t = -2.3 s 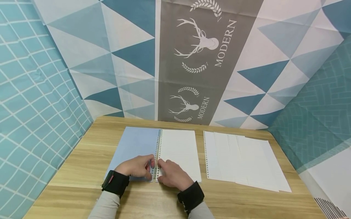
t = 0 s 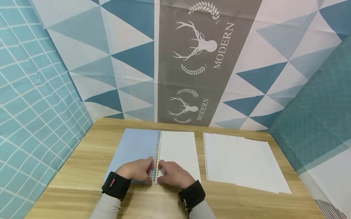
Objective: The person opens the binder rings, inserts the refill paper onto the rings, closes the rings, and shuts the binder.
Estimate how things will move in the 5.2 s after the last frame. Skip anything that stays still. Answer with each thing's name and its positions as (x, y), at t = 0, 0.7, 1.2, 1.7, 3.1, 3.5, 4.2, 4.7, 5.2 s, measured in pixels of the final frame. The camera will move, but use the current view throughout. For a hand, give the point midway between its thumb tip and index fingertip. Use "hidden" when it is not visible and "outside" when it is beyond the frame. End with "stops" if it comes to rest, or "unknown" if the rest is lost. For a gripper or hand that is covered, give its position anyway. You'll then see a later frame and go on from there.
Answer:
left hand: (149, 177) (157, 139) (154, 138) (153, 137) (154, 137) (153, 137) (153, 137) (154, 134) (155, 134)
right hand: (155, 177) (159, 141) (158, 141) (157, 140) (157, 140) (157, 141) (157, 141) (156, 139) (156, 138)

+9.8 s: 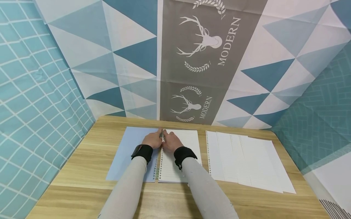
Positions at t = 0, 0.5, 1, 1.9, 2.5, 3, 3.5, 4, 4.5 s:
left hand: (157, 133) (157, 133) (156, 133) (156, 139) (157, 149) (158, 149) (158, 149) (159, 150) (166, 142)
right hand: (159, 137) (159, 137) (159, 137) (158, 147) (160, 165) (164, 172) (165, 176) (165, 175) (171, 151)

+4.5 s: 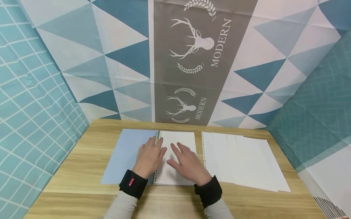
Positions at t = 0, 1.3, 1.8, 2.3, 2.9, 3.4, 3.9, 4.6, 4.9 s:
left hand: (160, 144) (177, 145) (187, 152) (198, 163) (208, 175) (218, 192) (223, 205) (222, 210) (221, 206)
right hand: (166, 154) (193, 135) (211, 133) (230, 133) (262, 143) (265, 147) (268, 157) (265, 168) (268, 169)

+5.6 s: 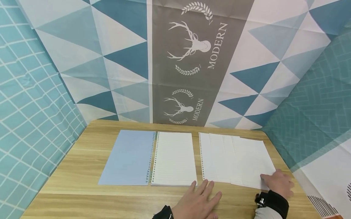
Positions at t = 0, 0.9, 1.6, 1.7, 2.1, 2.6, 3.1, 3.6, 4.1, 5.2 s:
white punched refill paper sheet: (256, 163) (257, 163) (259, 163) (259, 163) (257, 159) (257, 159) (252, 157) (250, 153) (242, 148) (230, 143)
left hand: (218, 207) (218, 207) (217, 207) (216, 206) (218, 196) (215, 187) (210, 173) (207, 169) (199, 160) (197, 158)

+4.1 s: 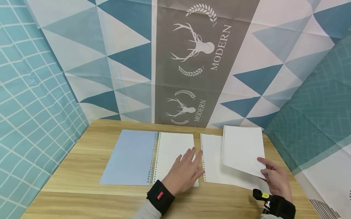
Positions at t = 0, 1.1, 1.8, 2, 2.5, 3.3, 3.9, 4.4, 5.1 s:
white punched refill paper sheet: (244, 150) (232, 145) (223, 141) (220, 140) (215, 139) (211, 137) (211, 135) (211, 134) (206, 134)
left hand: (201, 161) (199, 158) (194, 155) (192, 153) (188, 150) (183, 147) unknown
right hand: (259, 166) (248, 158) (239, 154) (237, 153) (233, 149) (229, 148) (227, 147) (226, 148) (221, 146)

